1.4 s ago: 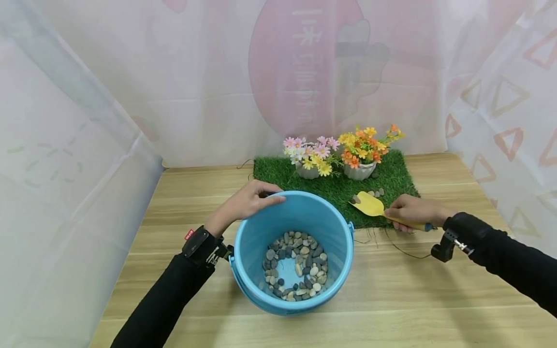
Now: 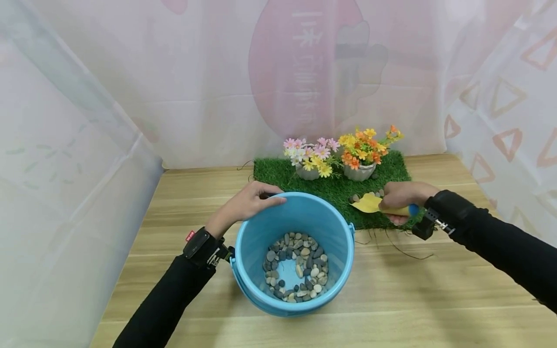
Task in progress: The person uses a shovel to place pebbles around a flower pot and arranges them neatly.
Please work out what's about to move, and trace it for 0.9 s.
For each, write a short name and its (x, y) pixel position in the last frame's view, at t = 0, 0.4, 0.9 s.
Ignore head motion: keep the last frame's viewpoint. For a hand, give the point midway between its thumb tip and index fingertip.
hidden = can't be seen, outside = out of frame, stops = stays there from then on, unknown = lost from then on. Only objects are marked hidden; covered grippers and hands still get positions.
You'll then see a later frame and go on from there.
right hand: (375, 212) (387, 212) unknown

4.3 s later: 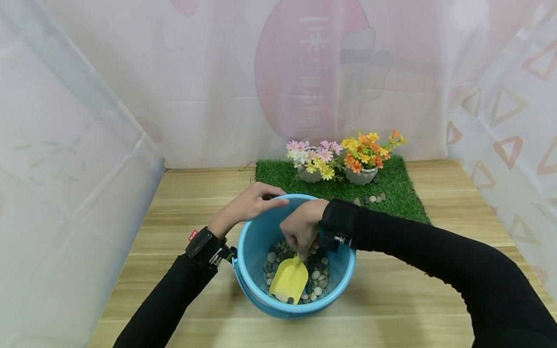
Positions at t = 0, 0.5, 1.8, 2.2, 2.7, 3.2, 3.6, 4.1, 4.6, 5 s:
yellow toy shovel: (292, 275) (291, 272) (289, 267) (288, 267) (286, 265) (289, 263) (297, 255) (323, 226) (344, 203) (364, 192)
cream and dark pebble pair: (284, 298) (282, 297) (274, 292) (272, 290) (269, 288) (271, 283) (276, 273) (299, 239) (320, 210) (340, 194)
right hand: (300, 254) (300, 252) (303, 246) (302, 247) (301, 246) (306, 245) (316, 241) (345, 220) (367, 205) (384, 197)

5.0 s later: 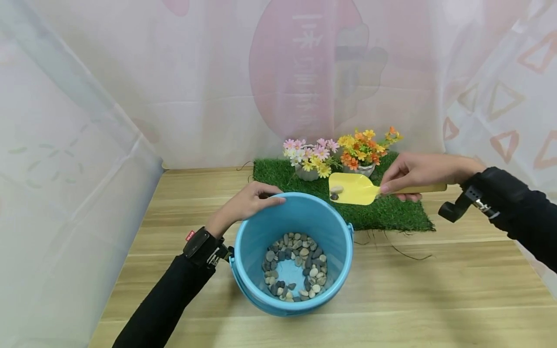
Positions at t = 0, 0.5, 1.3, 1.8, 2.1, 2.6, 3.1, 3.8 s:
yellow toy shovel: (360, 189) (374, 190) (365, 205) (360, 211) (357, 212) (355, 216) (353, 213) hidden
cream and dark pebble pair: (336, 192) (352, 186) (348, 198) (346, 201) (342, 202) stops
right hand: (379, 195) (387, 198) (375, 220) (366, 226) (363, 228) (358, 233) (354, 229) unknown

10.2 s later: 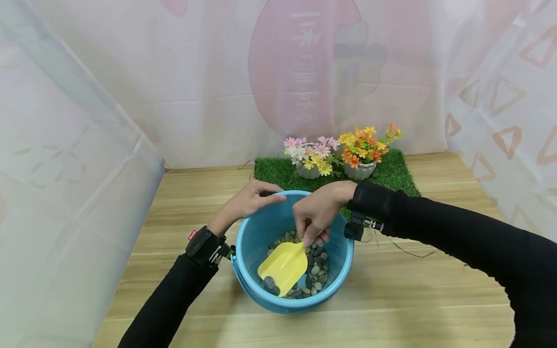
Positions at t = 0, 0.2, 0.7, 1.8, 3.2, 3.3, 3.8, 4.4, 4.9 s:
yellow toy shovel: (288, 264) (288, 263) (299, 251) (353, 200) (348, 204) (347, 204) (343, 204) (339, 203) (337, 200)
pair of dark gray pebbles: (271, 285) (270, 284) (277, 269) (328, 205) (329, 196) (328, 196) (327, 195) hidden hidden
right hand: (304, 244) (307, 243) (323, 235) (380, 199) (354, 216) (352, 217) (346, 219) (338, 218) (337, 212)

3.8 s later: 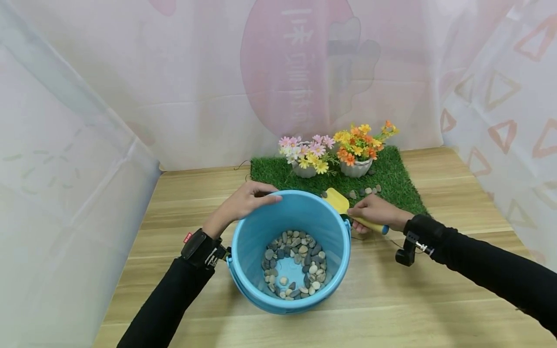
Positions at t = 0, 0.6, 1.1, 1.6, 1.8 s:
right hand: (342, 218) (335, 216) (333, 211) (346, 208) unknown

